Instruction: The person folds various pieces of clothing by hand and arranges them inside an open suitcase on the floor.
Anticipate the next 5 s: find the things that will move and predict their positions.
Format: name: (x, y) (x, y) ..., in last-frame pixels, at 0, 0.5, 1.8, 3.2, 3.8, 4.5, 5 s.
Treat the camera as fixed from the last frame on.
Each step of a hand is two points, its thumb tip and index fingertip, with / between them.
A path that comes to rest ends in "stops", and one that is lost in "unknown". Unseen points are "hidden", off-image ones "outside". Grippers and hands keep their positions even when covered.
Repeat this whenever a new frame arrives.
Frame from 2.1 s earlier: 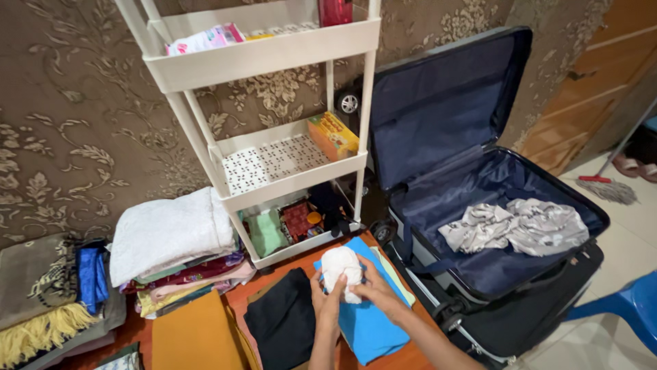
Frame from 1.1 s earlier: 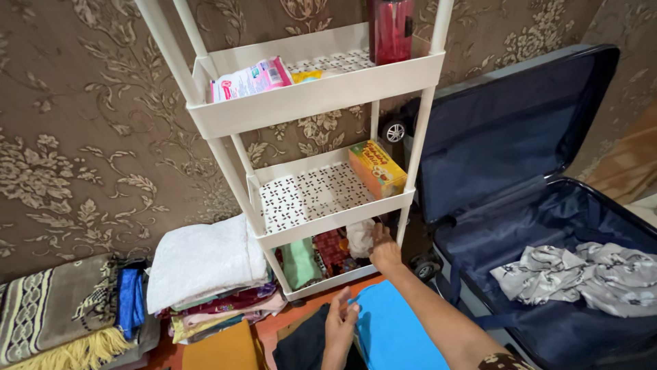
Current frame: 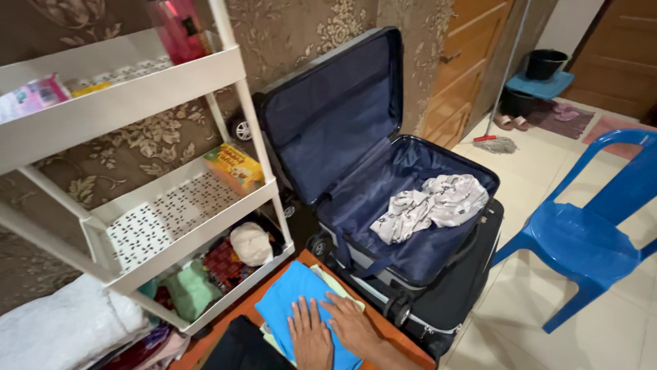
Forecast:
grey floral pants: (431, 207) (431, 207) (408, 211) outside outside outside outside
left hand: (323, 323)/(310, 300) (365, 269)/(345, 252) (402, 255)/(375, 232) outside outside outside outside
right hand: (330, 323)/(323, 304) (384, 270)/(379, 259) (426, 208)/(428, 197) outside outside outside outside

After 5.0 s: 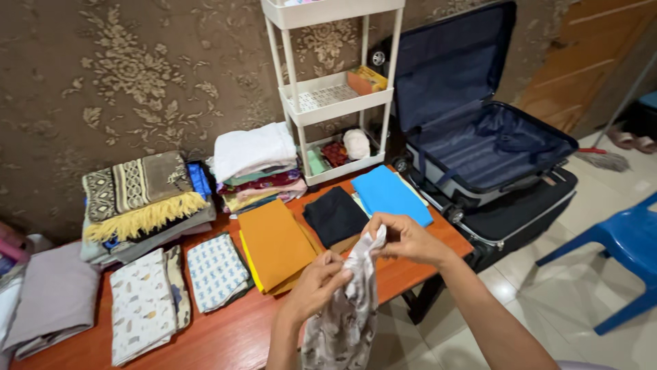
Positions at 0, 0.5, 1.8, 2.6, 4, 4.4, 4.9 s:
grey floral pants: (344, 311) (396, 295) (443, 299) outside outside outside outside
left hand: (348, 276)/(343, 278) (347, 275)/(350, 270) (366, 257)/(365, 259) (367, 309)/(371, 299) (297, 319)/(299, 285) (371, 361)/(347, 289) (336, 339)/(332, 317)
right hand: (371, 256)/(375, 239) (459, 230)/(455, 218) (515, 237)/(504, 237) (389, 333)/(378, 290) (391, 310)/(379, 294) (375, 328)/(358, 308) (379, 335)/(360, 319)

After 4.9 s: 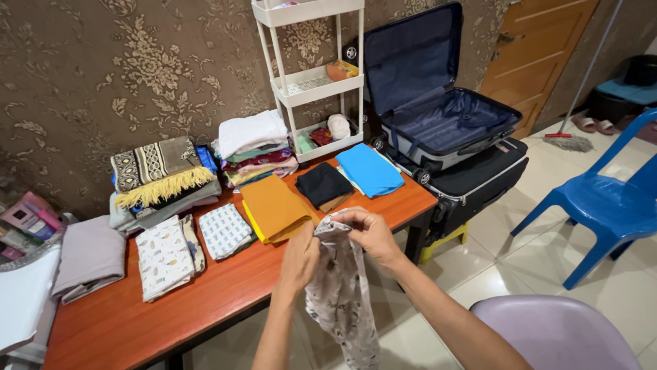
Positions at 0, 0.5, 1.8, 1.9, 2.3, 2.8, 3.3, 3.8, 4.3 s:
grey floral pants: (340, 292) (313, 297) (278, 288) (277, 290) (273, 284) (261, 278) (252, 281) (238, 300) (236, 295)
left hand: (318, 240)/(314, 227) (315, 229)/(310, 221) (246, 216)/(240, 207) (247, 214)/(241, 205) (240, 197)/(233, 186) (210, 194)/(207, 188) (210, 199)/(208, 194) (193, 215)/(190, 207) (168, 218)/(166, 210)
right hand: (349, 234)/(334, 222) (327, 264)/(329, 246) (317, 284)/(314, 271) (315, 292)/(314, 284) (331, 281)/(325, 275) (322, 287)/(322, 284) (305, 315)/(300, 309) (293, 320)/(296, 290) (305, 304)/(312, 288)

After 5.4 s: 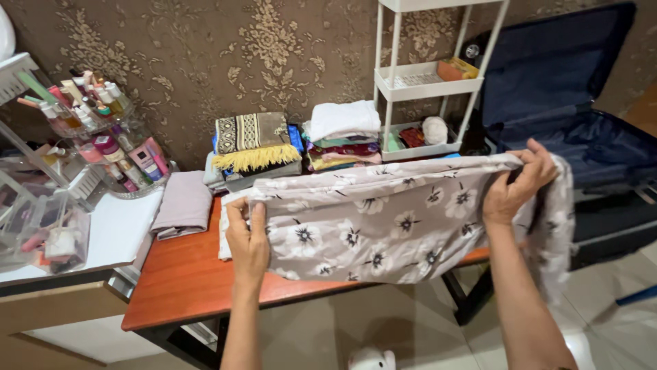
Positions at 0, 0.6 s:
grey floral pants: (395, 221) (345, 199)
left hand: (259, 206)/(254, 202) (245, 203)/(240, 205)
right hand: (507, 162)/(511, 156) (383, 156)/(389, 154)

